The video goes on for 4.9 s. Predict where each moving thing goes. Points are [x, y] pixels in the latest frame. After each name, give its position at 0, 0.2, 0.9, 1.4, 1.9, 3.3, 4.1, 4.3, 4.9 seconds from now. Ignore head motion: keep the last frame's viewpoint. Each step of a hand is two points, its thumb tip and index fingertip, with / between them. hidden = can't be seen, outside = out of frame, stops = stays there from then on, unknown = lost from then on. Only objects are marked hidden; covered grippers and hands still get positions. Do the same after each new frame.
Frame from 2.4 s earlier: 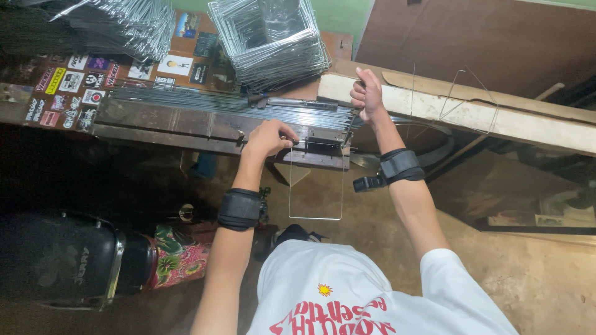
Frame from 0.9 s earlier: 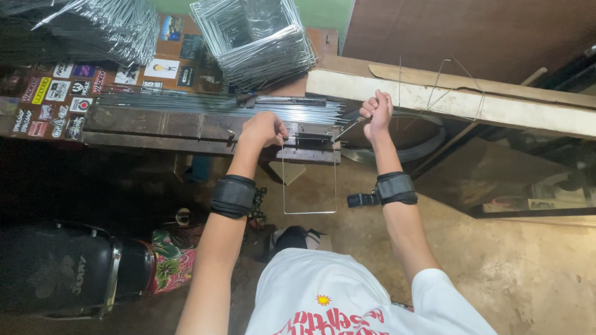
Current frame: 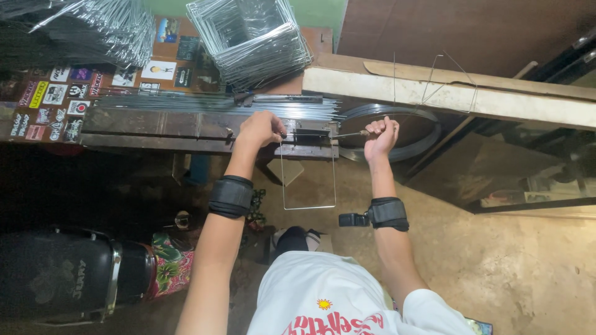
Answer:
wooden-handled metal bending tool: [362, 134] [364, 136] [364, 138] [363, 141] [359, 150] [355, 157] [359, 151] [367, 152] [350, 150]
right hand: [388, 117]/[389, 124] [389, 123]/[391, 129] [376, 130]/[388, 136] [357, 143]/[376, 146] [356, 152]/[372, 157] [350, 159]/[364, 169] [355, 153]/[369, 155] [363, 156]/[377, 156] [332, 164]/[350, 164]

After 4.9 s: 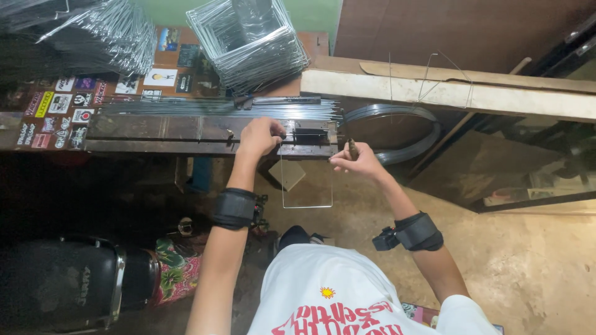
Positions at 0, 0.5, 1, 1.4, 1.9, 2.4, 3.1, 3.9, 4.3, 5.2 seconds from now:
rectangular bent wire frame: [306, 171] [308, 166] [330, 143] [322, 139] [331, 130] [309, 155] [292, 156] stops
wooden-handled metal bending tool: [352, 146] [354, 134] [355, 136] [367, 141] [360, 124] [373, 115] [353, 122] [346, 118] [358, 127] [362, 136]
left hand: [280, 141]/[283, 134] [301, 129]/[297, 117] [329, 126]/[331, 111] [315, 115]/[320, 103] [329, 128]/[331, 126] [277, 132]/[280, 126] [259, 129]/[258, 123] [253, 133]/[253, 125] [252, 133]/[258, 129] [253, 133]/[262, 129]
right hand: [334, 161]/[352, 160] [329, 158]/[351, 157] [326, 154]/[345, 158] [339, 146]/[359, 156] [337, 127]/[356, 137] [350, 127]/[365, 138] [333, 134]/[347, 143] [330, 134]/[344, 139] [356, 128]/[363, 136] [361, 135]/[369, 136]

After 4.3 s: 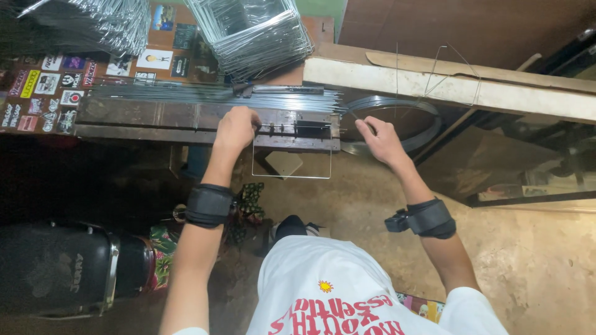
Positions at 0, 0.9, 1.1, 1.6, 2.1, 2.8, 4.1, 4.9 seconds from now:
wooden-handled metal bending tool: [361, 122] [364, 132] [365, 132] [364, 138] [362, 138] [360, 143] [362, 147] [328, 162]
right hand: [359, 123]/[365, 132] [363, 130]/[372, 132] [363, 131]/[373, 133] [362, 137]/[375, 144] [361, 139]/[375, 146] [359, 142]/[375, 157] [359, 148]/[368, 152] [327, 174]/[323, 156]

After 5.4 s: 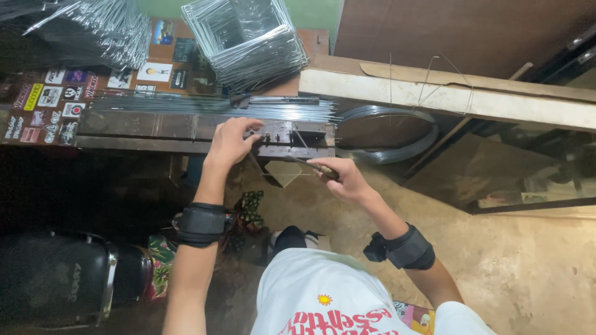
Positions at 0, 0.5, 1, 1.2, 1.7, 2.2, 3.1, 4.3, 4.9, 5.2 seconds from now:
rectangular bent wire frame: [282, 152] [299, 109] [308, 95] [306, 83] [303, 70] [298, 72] [304, 77] [297, 95] [291, 102] [285, 104]
wooden-handled metal bending tool: [317, 167] [359, 105] [359, 62] [350, 54] [314, 45] [299, 38] [338, 96] [346, 104] [338, 108] [329, 109]
left hand: [259, 137]/[261, 123] [298, 136]/[290, 106] [280, 115]/[281, 98] [275, 121]/[278, 102] [296, 112]/[293, 85] [281, 118]/[289, 102] [270, 113]/[272, 97] [268, 131]/[270, 114] [268, 128]/[265, 105] [259, 121]/[257, 100]
right hand: [325, 176]/[310, 159] [345, 111]/[342, 99] [346, 66]/[340, 62] [338, 54]/[334, 58] [301, 47]/[300, 46] [283, 39]/[283, 38] [327, 102]/[330, 96] [327, 108]/[331, 110] [322, 115]/[322, 116] [317, 117]/[316, 115]

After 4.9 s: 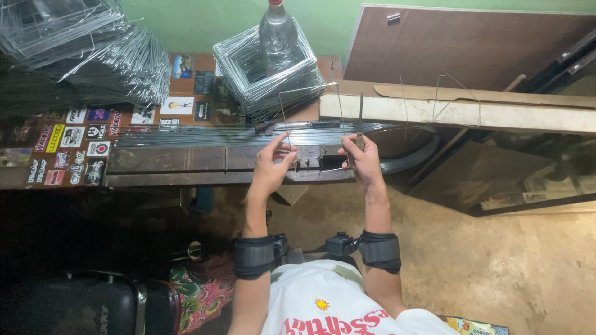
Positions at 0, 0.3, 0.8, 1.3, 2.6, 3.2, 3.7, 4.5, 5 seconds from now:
rectangular bent wire frame: [314, 128] [309, 130] [295, 128] [308, 129] [269, 40] [260, 43] [259, 49] stops
wooden-handled metal bending tool: [360, 131] [352, 133] [342, 133] [368, 121] [333, 58] [307, 39] [314, 51] [310, 113] [313, 113]
left hand: [294, 155]/[290, 132] [286, 149]/[281, 128] [282, 140]/[269, 121] [263, 136]/[259, 119] [229, 81]/[232, 72] [234, 73]/[230, 63] [237, 91]/[228, 83] [234, 128]/[237, 125] [235, 126]/[239, 122]
right hand: [346, 139]/[345, 140] [340, 141]/[339, 138] [329, 141]/[325, 134] [352, 125]/[357, 116] [316, 73]/[323, 54] [294, 53]/[298, 38] [304, 66]/[310, 54] [321, 123]/[312, 116] [323, 124]/[313, 111]

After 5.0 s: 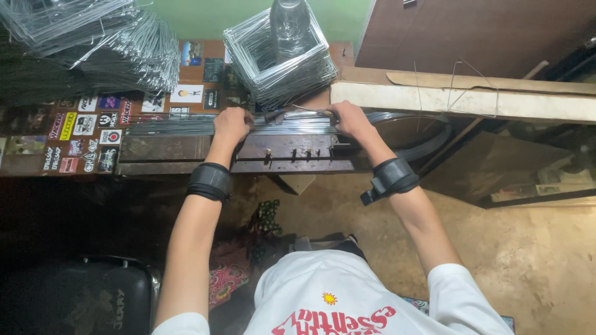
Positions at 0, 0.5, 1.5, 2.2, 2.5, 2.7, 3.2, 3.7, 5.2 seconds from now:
wooden-handled metal bending tool: [327, 113] [380, 107] [391, 151] [398, 150] [412, 151] [424, 154] [423, 153] [422, 154] [386, 159]
straight metal wire: hidden [308, 115] [331, 157] [334, 157] [346, 155] [363, 155] [363, 158] [362, 157] [351, 159]
left hand: [248, 125]/[252, 121] [261, 117]/[260, 115] [288, 159]/[287, 159] [289, 160]/[289, 159] [291, 159]/[290, 158] [290, 161]/[290, 158] [283, 157]/[274, 150] [278, 155]/[272, 159] [270, 156]/[271, 153]
right hand: [337, 123]/[327, 110] [381, 114]/[379, 114] [377, 155]/[381, 155] [386, 153]/[389, 153] [399, 153]/[402, 154] [412, 153]/[414, 154] [412, 153]/[415, 153] [411, 153]/[414, 153] [374, 159]/[380, 157]

